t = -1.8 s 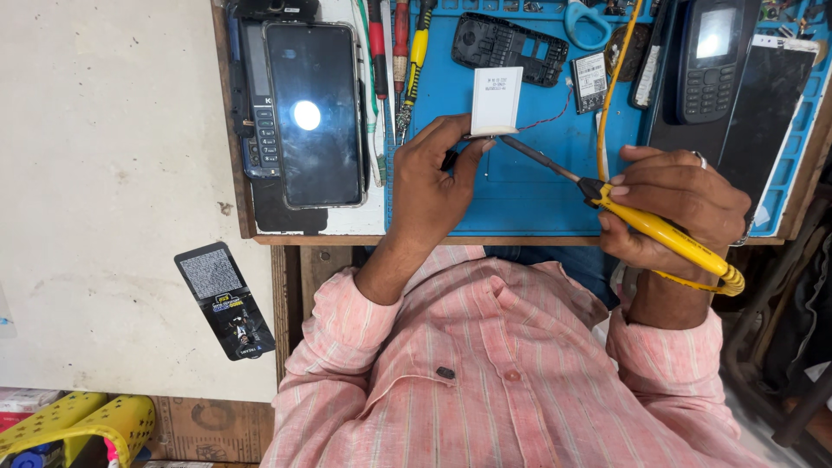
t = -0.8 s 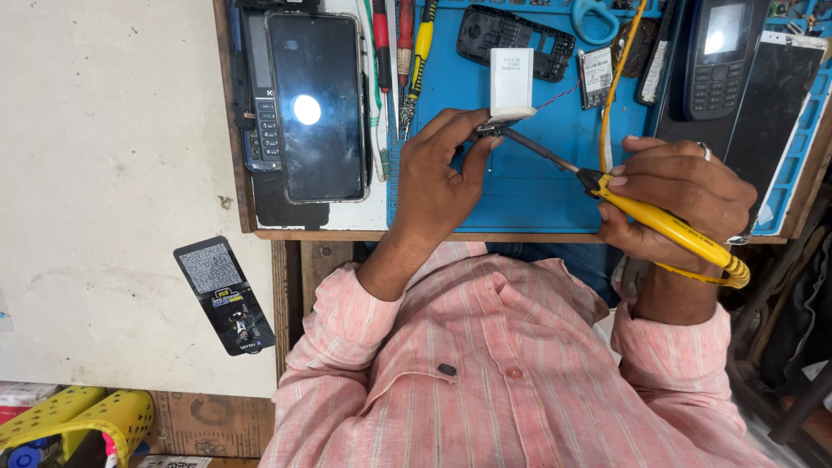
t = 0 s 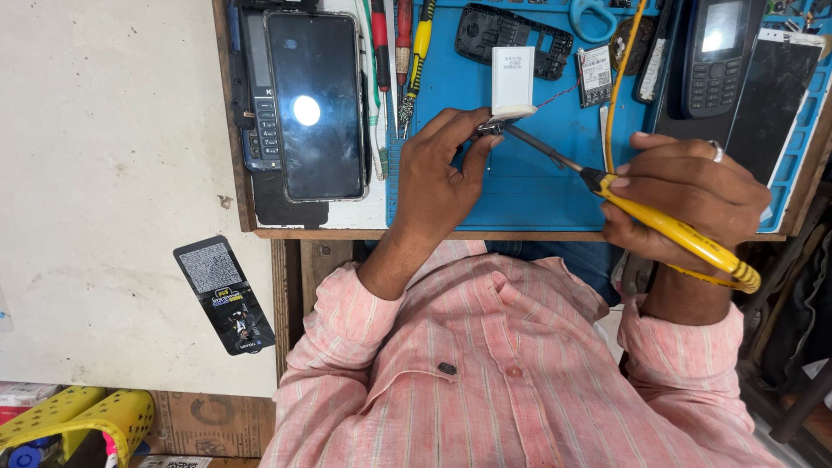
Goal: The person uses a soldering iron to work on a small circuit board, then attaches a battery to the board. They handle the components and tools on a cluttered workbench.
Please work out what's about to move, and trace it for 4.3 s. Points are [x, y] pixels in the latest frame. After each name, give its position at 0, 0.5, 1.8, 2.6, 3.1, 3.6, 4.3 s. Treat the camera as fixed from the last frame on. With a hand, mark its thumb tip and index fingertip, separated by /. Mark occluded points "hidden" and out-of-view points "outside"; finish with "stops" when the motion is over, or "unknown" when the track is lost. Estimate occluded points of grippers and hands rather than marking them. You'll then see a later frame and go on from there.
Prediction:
yellow soldering iron: [637, 208] [638, 207] [728, 201] [555, 142] [541, 152] [535, 155] [694, 97]
small circuit board with attached white-backed display: [502, 122] [504, 122] [500, 112] [469, 182] [468, 184] [461, 184] [490, 106]
left hand: [495, 134]/[494, 113] [496, 134]/[494, 110] [497, 135]/[489, 101] [442, 174]/[494, 147] [436, 168]/[485, 150] [432, 165]/[481, 148] [473, 137]/[473, 81]
right hand: [595, 194]/[621, 182] [595, 192]/[622, 178] [692, 197]/[732, 170] [500, 208]/[542, 161] [492, 216]/[531, 172] [485, 225]/[523, 178] [592, 150]/[675, 119]

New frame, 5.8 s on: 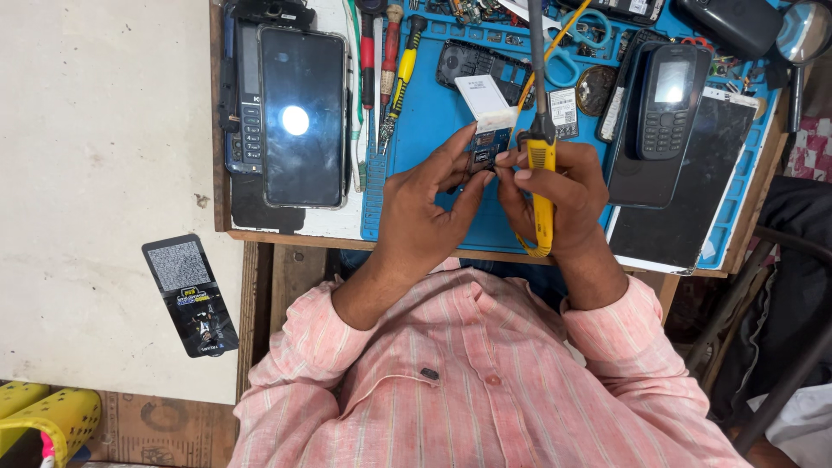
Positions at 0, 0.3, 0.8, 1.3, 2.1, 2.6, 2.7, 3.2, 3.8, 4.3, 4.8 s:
yellow soldering iron: [541, 159] [539, 157] [610, 148] [543, 158] [555, 142] [568, 133] [575, 131] [587, 131] [564, 143] [587, 139] [595, 132]
left hand: [486, 177]/[473, 121] [486, 177]/[476, 123] [483, 169]/[465, 117] [491, 177]/[477, 125] [491, 176]/[480, 114] [493, 171]/[481, 110] [493, 170]/[481, 108] [493, 162]/[487, 107] stops
right hand: [498, 166]/[525, 172] [496, 167]/[524, 170] [538, 164]/[588, 164] [499, 169]/[530, 173] [505, 157]/[539, 157] [511, 160]/[552, 149] [515, 156]/[559, 147] [521, 160]/[571, 146] [515, 158]/[549, 157] [531, 160]/[573, 153] [533, 165]/[585, 146]

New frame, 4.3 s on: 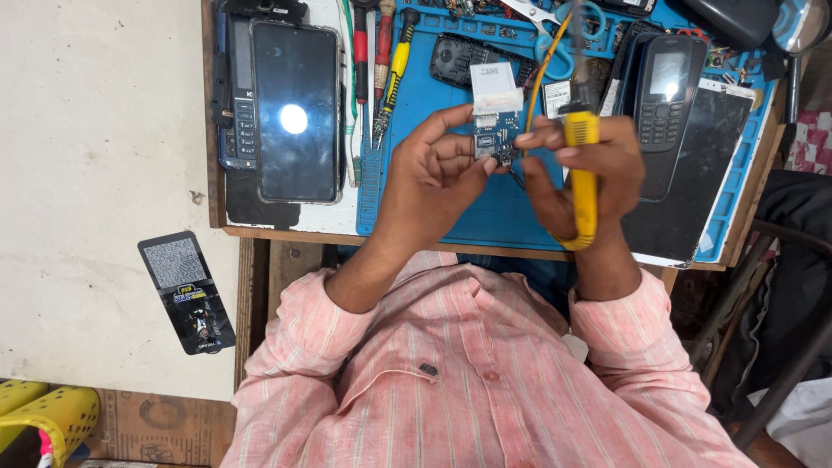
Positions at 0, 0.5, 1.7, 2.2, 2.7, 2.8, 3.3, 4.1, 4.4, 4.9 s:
small circuit board with attached white-backed display: [497, 125] [496, 126] [482, 147] [495, 146] [479, 134] [486, 132] [475, 149] [433, 132] [447, 109] [483, 97]
black phone battery with white label: [556, 99] [556, 99] [556, 99] [556, 99] [556, 99] [556, 99] [550, 92] [553, 96] [564, 94] [705, 43]
left hand: [489, 162]/[482, 106] [489, 160]/[488, 106] [486, 184]/[480, 145] [492, 174]/[489, 132] [482, 165]/[478, 118] [485, 167]/[480, 117] [471, 172]/[472, 132] [425, 150]/[421, 108] [439, 131]/[437, 87] [472, 119]/[476, 72]

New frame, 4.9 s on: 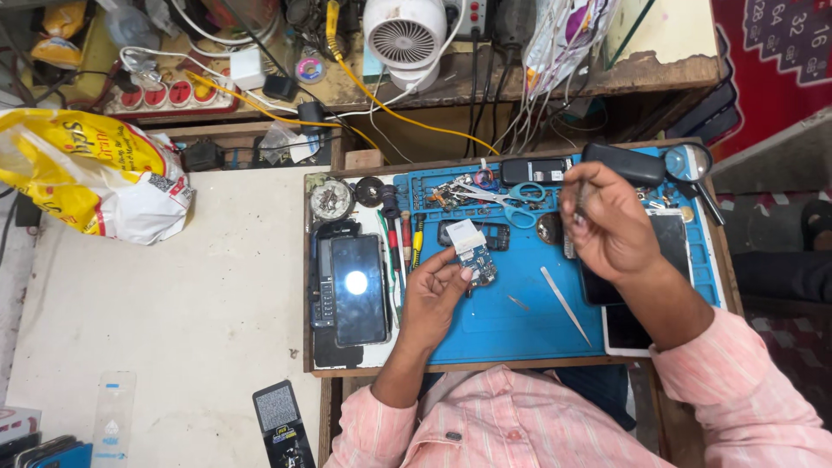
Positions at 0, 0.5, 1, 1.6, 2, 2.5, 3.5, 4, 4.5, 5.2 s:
small circuit board with attached white-backed display: [474, 259] [476, 256] [480, 261] [490, 275] [486, 275] [474, 270] [478, 275] [480, 276] [482, 279] [486, 282]
black phone battery with white label: [578, 202] [579, 166] [516, 233] [485, 244] [484, 254] [469, 245] [475, 250] [479, 251] [481, 254] [486, 259]
left hand: [469, 273]/[468, 246] [471, 269]/[468, 242] [474, 272]/[474, 245] [484, 273]/[486, 244] [475, 261]/[482, 246] [464, 258]/[471, 245] [468, 261]/[479, 251] [471, 262]/[480, 252] [474, 266]/[482, 255] [466, 259]/[487, 272]
right hand: [592, 205]/[566, 179] [593, 158]/[561, 134] [518, 239]/[511, 221] [500, 253]/[461, 223] [494, 255]/[455, 232] [495, 269]/[473, 245] [493, 278]/[482, 250] [496, 280]/[485, 250] [496, 282]/[490, 257] [497, 285]/[501, 264]

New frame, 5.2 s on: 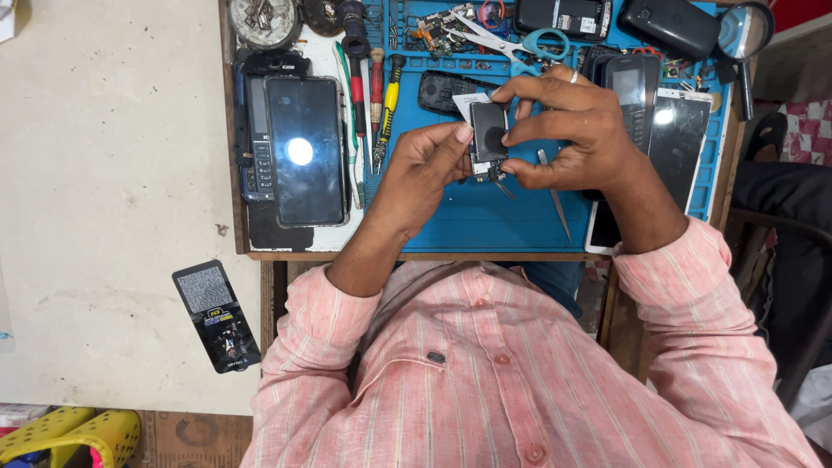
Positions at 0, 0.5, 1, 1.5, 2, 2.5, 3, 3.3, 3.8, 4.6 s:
small circuit board with attached white-backed display: [485, 164] [492, 164] [503, 160] [502, 169] [503, 180] [498, 176] [496, 138] [496, 139] [503, 143] [509, 142]
black phone battery with white label: [489, 131] [493, 131] [502, 131] [497, 141] [506, 168] hidden hidden hidden hidden hidden
left hand: [464, 129]/[487, 150] [462, 137]/[489, 140] [491, 157]/[484, 138] [491, 172]/[492, 139] [492, 182]/[495, 169] [491, 181]/[493, 161] [494, 141]/[489, 131] [495, 141]/[490, 133] [498, 147]/[493, 130] [499, 151]/[501, 130]
right hand: [499, 169]/[512, 142] [503, 166]/[521, 138] [521, 162]/[529, 134] [517, 172]/[525, 146] [516, 181]/[520, 156] [513, 174]/[513, 158] [502, 144]/[511, 126] [500, 147]/[511, 133] [504, 149]/[510, 138] [511, 144]/[514, 132]

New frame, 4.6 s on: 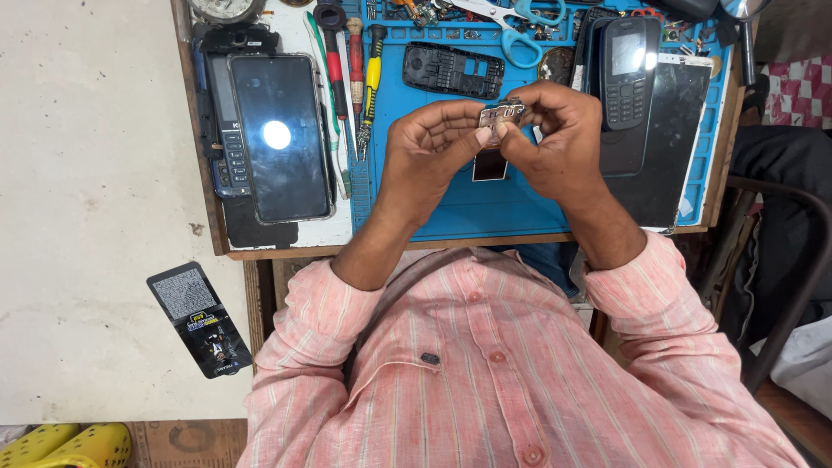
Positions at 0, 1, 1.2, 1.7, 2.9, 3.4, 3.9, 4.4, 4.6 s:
small circuit board with attached white-backed display: [497, 124] [492, 129] [491, 130] [488, 130] [531, 260] [506, 154] [499, 147] stops
left hand: [486, 134]/[487, 111] [478, 147]/[479, 110] [479, 149]/[478, 111] [481, 148]/[476, 114] [517, 244]/[517, 240] [487, 169]/[494, 137] [485, 162]/[488, 131] stops
right hand: [498, 124]/[502, 111] [494, 119]/[495, 112] [493, 119]/[496, 113] [492, 122]/[493, 115] [520, 264]/[530, 233] [507, 155]/[516, 140] [504, 146]/[507, 131] stops

